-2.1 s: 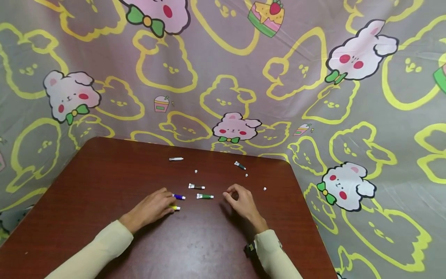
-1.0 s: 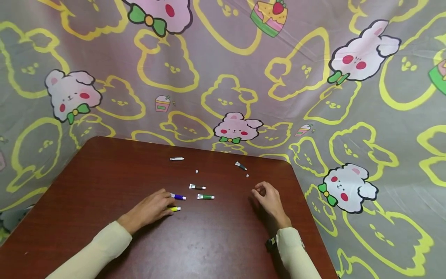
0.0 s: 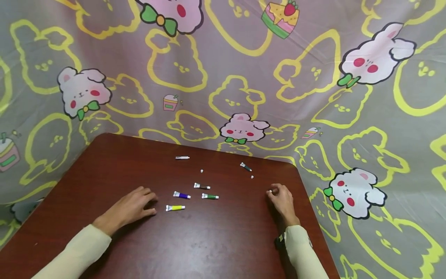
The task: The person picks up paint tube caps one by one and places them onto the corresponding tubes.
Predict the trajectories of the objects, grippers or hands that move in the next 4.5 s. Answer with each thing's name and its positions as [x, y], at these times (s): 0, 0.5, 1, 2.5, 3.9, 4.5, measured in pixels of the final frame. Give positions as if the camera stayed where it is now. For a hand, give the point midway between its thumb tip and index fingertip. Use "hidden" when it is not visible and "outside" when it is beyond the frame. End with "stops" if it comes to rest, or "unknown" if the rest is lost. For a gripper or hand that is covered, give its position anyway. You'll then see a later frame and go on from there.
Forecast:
small white cap: [270, 191] [271, 191] hidden hidden [239, 197] [231, 199]
brown paint tube: hidden [147, 210] [148, 211] hidden [194, 194] hidden
left hand: [155, 207] [149, 214] [148, 213] [176, 196] [192, 194] [200, 196]
right hand: [269, 190] [270, 192] [269, 192] [258, 194] [236, 198] [228, 199]

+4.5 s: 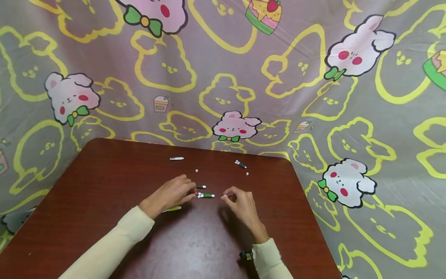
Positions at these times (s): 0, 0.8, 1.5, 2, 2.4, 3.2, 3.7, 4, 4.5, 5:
small white cap: [225, 196] [214, 197] [208, 198] [206, 197] [207, 196] [209, 194] stops
left hand: [194, 196] [201, 197] [202, 199] [200, 198] [201, 197] [203, 195] stops
right hand: [222, 197] [210, 200] [206, 200] [203, 199] [205, 198] [206, 195] [208, 195] [207, 190] [209, 194] [210, 193]

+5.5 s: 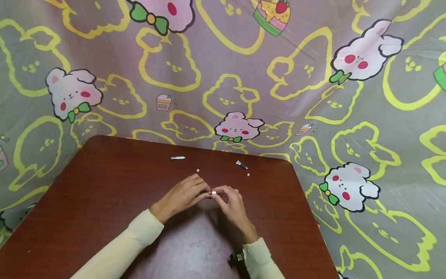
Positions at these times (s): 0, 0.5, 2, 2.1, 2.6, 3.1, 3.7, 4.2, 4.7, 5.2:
small white cap: [214, 192] hidden [217, 205] [217, 206] [213, 210] stops
brown paint tube: [209, 192] hidden [212, 205] [212, 206] [210, 210] [209, 212] stops
left hand: [208, 195] [211, 196] [212, 205] [212, 206] [208, 211] [207, 213] [207, 214] [209, 212] [215, 203] [224, 193]
right hand: [212, 194] [215, 195] [226, 192] [226, 191] [231, 188] [237, 183] [244, 177] [248, 174] stops

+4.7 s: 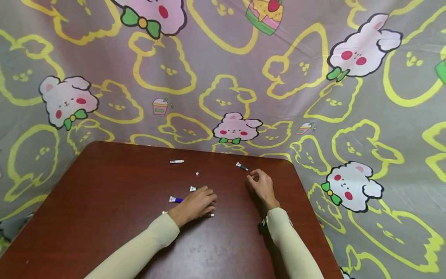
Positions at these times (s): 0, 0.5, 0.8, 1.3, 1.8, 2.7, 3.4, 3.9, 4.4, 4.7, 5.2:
left hand: [214, 206] [223, 196] [229, 190] [230, 185] [230, 183] [233, 178] [236, 175] [241, 173] [245, 171] [248, 170] [249, 170]
right hand: [249, 176] [249, 176] [251, 176] [249, 177] [248, 178] [249, 179] [251, 184] [252, 183] stops

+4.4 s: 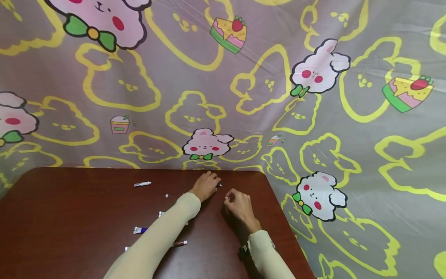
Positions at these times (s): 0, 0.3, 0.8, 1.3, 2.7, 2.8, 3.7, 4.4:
small white cap: [226, 198] [227, 197] [229, 198] [231, 199] [225, 204] [224, 205] [216, 213] [211, 218]
dark teal paint tube: [219, 184] hidden hidden hidden [215, 188] [215, 189] [207, 196] [198, 206]
left hand: [218, 186] [221, 185] [222, 185] [220, 186] [214, 186] [213, 187] [205, 194] [197, 203]
right hand: [226, 200] [227, 200] [229, 201] [231, 202] [225, 207] [224, 207] [216, 216] [211, 221]

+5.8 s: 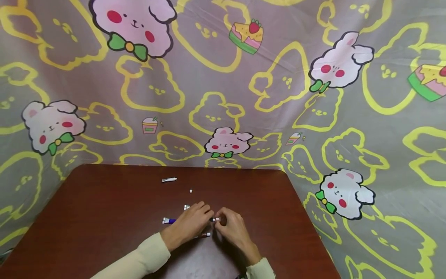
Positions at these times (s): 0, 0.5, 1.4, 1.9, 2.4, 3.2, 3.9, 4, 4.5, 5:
small white cap: [217, 219] [211, 221] [210, 218] [210, 217] [211, 217] [206, 213] [202, 208] [200, 211] [189, 235] [187, 249]
dark teal paint tube: [211, 219] [206, 221] [206, 218] [206, 217] [207, 217] [207, 211] [197, 209] [195, 211] [189, 230] [183, 249]
left hand: [209, 219] [205, 221] [207, 219] [206, 219] [207, 218] [208, 214] [198, 211] [195, 213] [185, 237] [182, 250]
right hand: [217, 222] [211, 222] [212, 218] [209, 219] [210, 221] [216, 215] [208, 209] [209, 208] [208, 205] [204, 199]

